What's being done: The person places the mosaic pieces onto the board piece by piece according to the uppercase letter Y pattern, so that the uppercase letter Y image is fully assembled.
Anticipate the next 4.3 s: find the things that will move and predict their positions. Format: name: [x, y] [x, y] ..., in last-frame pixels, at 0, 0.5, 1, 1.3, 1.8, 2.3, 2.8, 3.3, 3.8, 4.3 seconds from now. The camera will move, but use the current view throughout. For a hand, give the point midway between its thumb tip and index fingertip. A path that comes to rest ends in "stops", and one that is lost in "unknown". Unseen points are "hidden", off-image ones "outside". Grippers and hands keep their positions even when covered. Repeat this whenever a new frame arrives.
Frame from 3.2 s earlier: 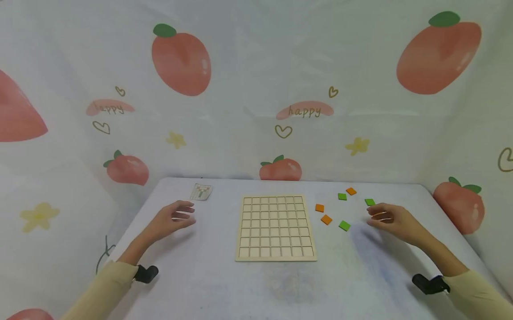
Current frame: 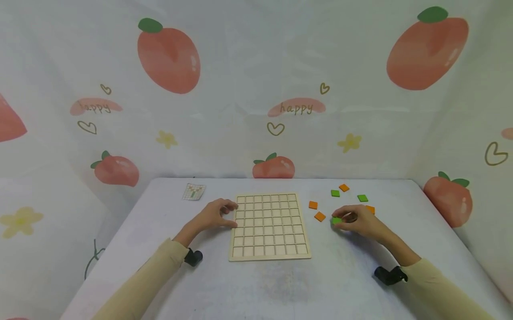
green square mosaic tile: [337, 221] [328, 221] [312, 220] [302, 225] [283, 230] [275, 234] [271, 238] stops
right hand: [333, 224] [325, 224] [309, 225] [300, 229] [282, 234] [274, 238] [268, 241] stops

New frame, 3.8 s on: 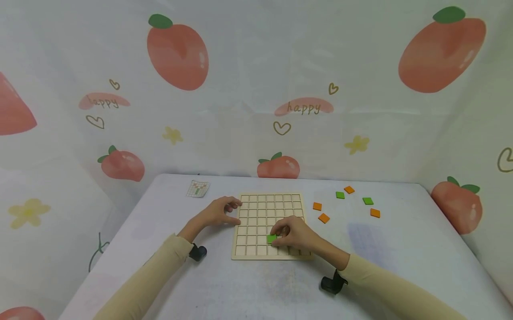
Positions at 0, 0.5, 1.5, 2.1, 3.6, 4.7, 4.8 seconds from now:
right hand: [269, 243] [269, 243] [324, 216] [342, 201] [339, 198] [338, 204] [337, 205]

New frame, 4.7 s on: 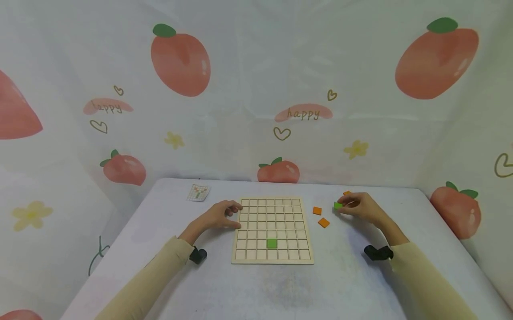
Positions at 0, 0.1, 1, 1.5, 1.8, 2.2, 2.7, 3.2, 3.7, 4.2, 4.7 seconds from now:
green square mosaic tile: [338, 206] [338, 207] [317, 220] [294, 229] [288, 229] [281, 230] [273, 232] stops
right hand: [338, 208] [337, 210] [315, 224] [294, 233] [287, 233] [278, 234] [270, 235] stops

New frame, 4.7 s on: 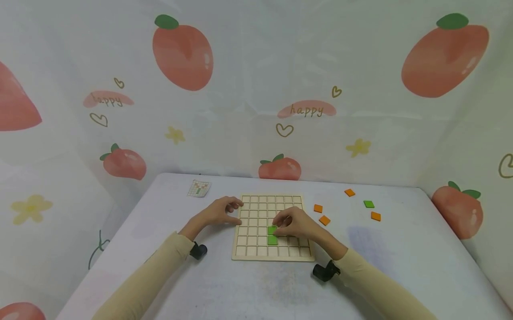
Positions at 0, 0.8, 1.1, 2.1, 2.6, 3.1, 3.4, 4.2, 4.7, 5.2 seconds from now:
green square mosaic tile: [369, 204] [369, 204] [369, 204] [369, 204] [369, 204] [369, 204] [370, 204] [364, 200] [352, 201] [336, 209]
right hand: [271, 232] [325, 224] [343, 221] [372, 206] [368, 205] [367, 206] [368, 206] [364, 202] [352, 203] [336, 212]

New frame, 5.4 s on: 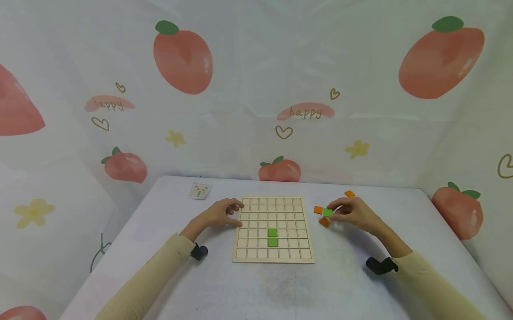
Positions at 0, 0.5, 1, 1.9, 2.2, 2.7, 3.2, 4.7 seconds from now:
green square mosaic tile: [328, 212] [310, 220] [297, 223] [277, 223] [274, 224] stops
right hand: [328, 216] [311, 223] [296, 225] [277, 225] [272, 225] [271, 226] [270, 227] [299, 222]

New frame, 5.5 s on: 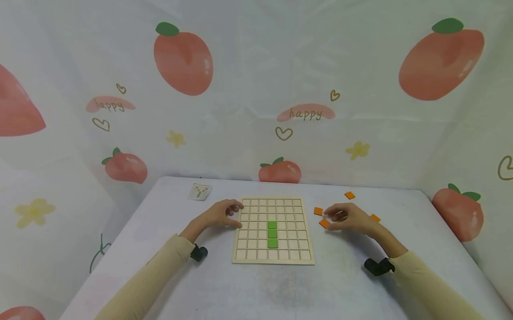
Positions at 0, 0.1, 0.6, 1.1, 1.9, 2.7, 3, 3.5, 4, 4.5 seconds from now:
orange square mosaic tile: [325, 223] [325, 223] [325, 223] [324, 223] [327, 223] [317, 222] [308, 225] [298, 221] [282, 217] [269, 213]
right hand: [325, 222] [324, 223] [322, 224] [322, 224] [325, 225] [315, 225] [309, 226] [299, 222] [283, 219] [269, 214]

